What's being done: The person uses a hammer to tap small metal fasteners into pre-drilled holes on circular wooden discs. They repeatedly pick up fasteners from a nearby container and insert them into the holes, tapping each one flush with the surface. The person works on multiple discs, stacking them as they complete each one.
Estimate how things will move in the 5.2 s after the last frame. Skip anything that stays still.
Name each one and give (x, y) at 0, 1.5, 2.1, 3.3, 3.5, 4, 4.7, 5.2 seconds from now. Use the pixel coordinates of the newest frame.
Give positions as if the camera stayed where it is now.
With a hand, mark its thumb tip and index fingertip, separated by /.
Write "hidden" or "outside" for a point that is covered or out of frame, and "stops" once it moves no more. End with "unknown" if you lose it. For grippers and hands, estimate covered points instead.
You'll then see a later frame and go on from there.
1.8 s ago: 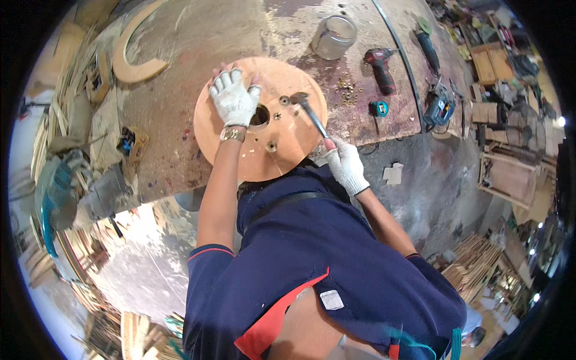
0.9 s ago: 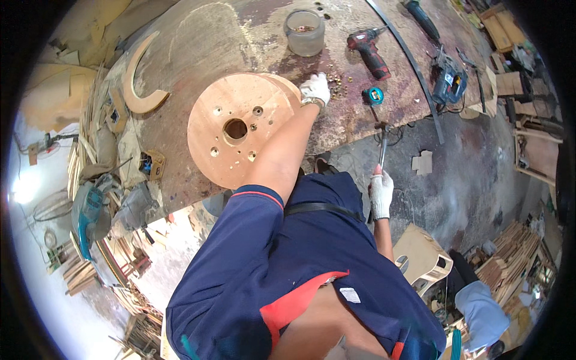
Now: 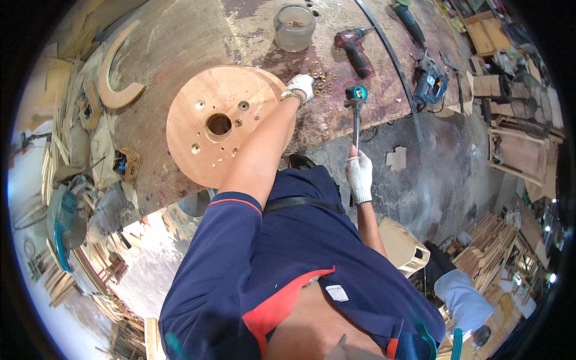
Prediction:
claw hammer: (356, 128) (303, 101) (276, 104) (233, 91) (338, 96) (253, 103) (251, 103) (273, 96)
left hand: (307, 89)/(308, 86) (217, 110)/(215, 106) (228, 115)/(222, 106) (194, 86)/(181, 81) (200, 88)/(190, 84) (201, 87)/(192, 87) (192, 88)/(184, 88) (182, 132)/(175, 129)
right hand: (352, 147)/(348, 161) (304, 125)/(306, 134) (281, 129)/(285, 139) (265, 116)/(266, 107) (264, 127)/(265, 123) (276, 125)/(278, 119) (267, 119)/(281, 123) (273, 129)/(287, 126)

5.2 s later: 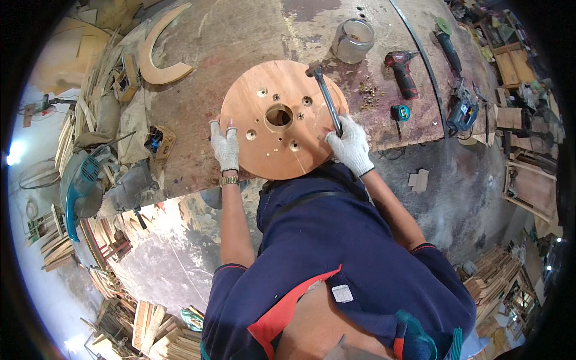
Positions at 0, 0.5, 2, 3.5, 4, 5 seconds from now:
claw hammer: (329, 101) (337, 90) (400, 134) (325, 122) (326, 125) (325, 115)
small metal insert nut: hidden hidden hidden (276, 128) (276, 144) (284, 136)
left hand: (231, 120)/(221, 116) (237, 113)/(219, 108) (327, 109)/(326, 101) (290, 142)/(284, 128) (280, 142)/(276, 136) (269, 115)/(232, 106)
right hand: (326, 133)/(338, 132) (331, 113)/(339, 111) (388, 148)/(390, 156) (327, 149)/(335, 146) (330, 153)/(336, 148) (332, 148)/(330, 142)

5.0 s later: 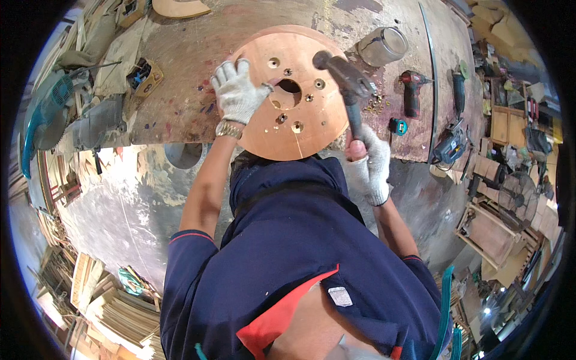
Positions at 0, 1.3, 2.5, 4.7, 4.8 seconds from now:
claw hammer: (352, 103) (431, 152) (382, 157) (378, 117) (372, 113)
left hand: (277, 82)/(242, 60) (283, 79)/(250, 57) (285, 77)/(250, 53) (264, 90)/(261, 87) (268, 93)/(267, 89)
right hand: (350, 137)/(344, 130) (359, 156)/(355, 147) (337, 154)/(344, 145) (371, 137)/(363, 146) (363, 135)/(356, 146)

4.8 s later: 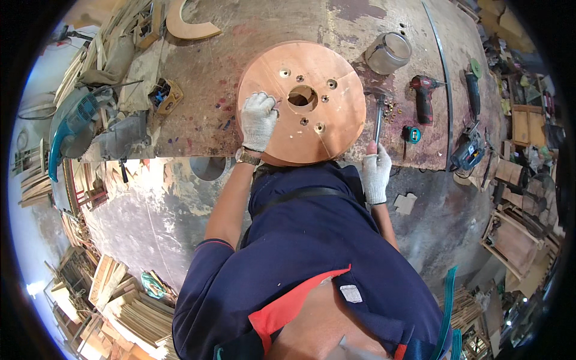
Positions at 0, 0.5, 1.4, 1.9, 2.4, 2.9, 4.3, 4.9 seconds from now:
claw hammer: (379, 119) (360, 116) (299, 98) (397, 73) (337, 110) (328, 92) (346, 92) (415, 156)
round wooden disc with holes: (302, 100) (302, 100) (302, 100) (302, 100) (302, 100) (302, 97) (202, 128) (200, 128)
left hand: (276, 106)/(276, 102) (286, 116)/(282, 103) (269, 71)/(251, 59) (266, 70)/(248, 58) (266, 69)/(250, 58) (257, 67)/(242, 58) (206, 161)/(204, 164) (375, 127)/(374, 120)
right hand: (371, 142)/(365, 153) (356, 141)/(353, 143) (321, 128)/(323, 125) (333, 124)/(334, 118) (322, 131)/(329, 135) (336, 121)/(341, 119) (342, 115)/(337, 117) (398, 159)/(395, 165)

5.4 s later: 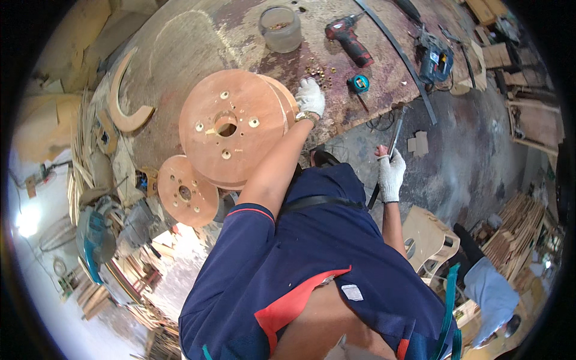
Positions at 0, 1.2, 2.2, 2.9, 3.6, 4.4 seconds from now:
claw hammer: (395, 137) (294, 109) (341, 156) (253, 111) (269, 130) (352, 126)
left hand: (320, 93)/(311, 85) (253, 141)/(250, 135) (221, 115)/(204, 109) (223, 115)/(206, 110) (222, 113)/(206, 106) (290, 95)/(285, 92)
right hand: (380, 146)/(379, 150) (296, 139)/(302, 134) (294, 152)/(299, 157) (258, 150)/(266, 140) (293, 144)/(298, 139) (352, 145)/(354, 154)

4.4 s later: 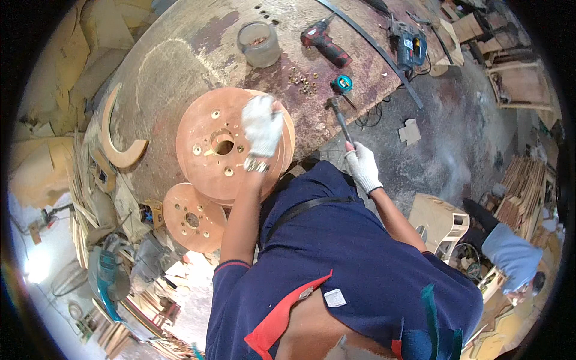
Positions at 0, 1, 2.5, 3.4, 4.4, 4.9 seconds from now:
claw hammer: (343, 125) (349, 109) (257, 103) (339, 79) (253, 110) (235, 106)
left hand: (278, 106)/(273, 105) (256, 103)/(254, 103) (205, 107)/(186, 104) (205, 108)/(189, 107) (198, 106)/(186, 106) (200, 112)/(189, 113)
right hand: (347, 144)/(350, 152) (352, 129)/(355, 139) (262, 126)/(266, 117) (277, 124)/(278, 118) (279, 121)/(289, 113) (269, 131)/(270, 121)

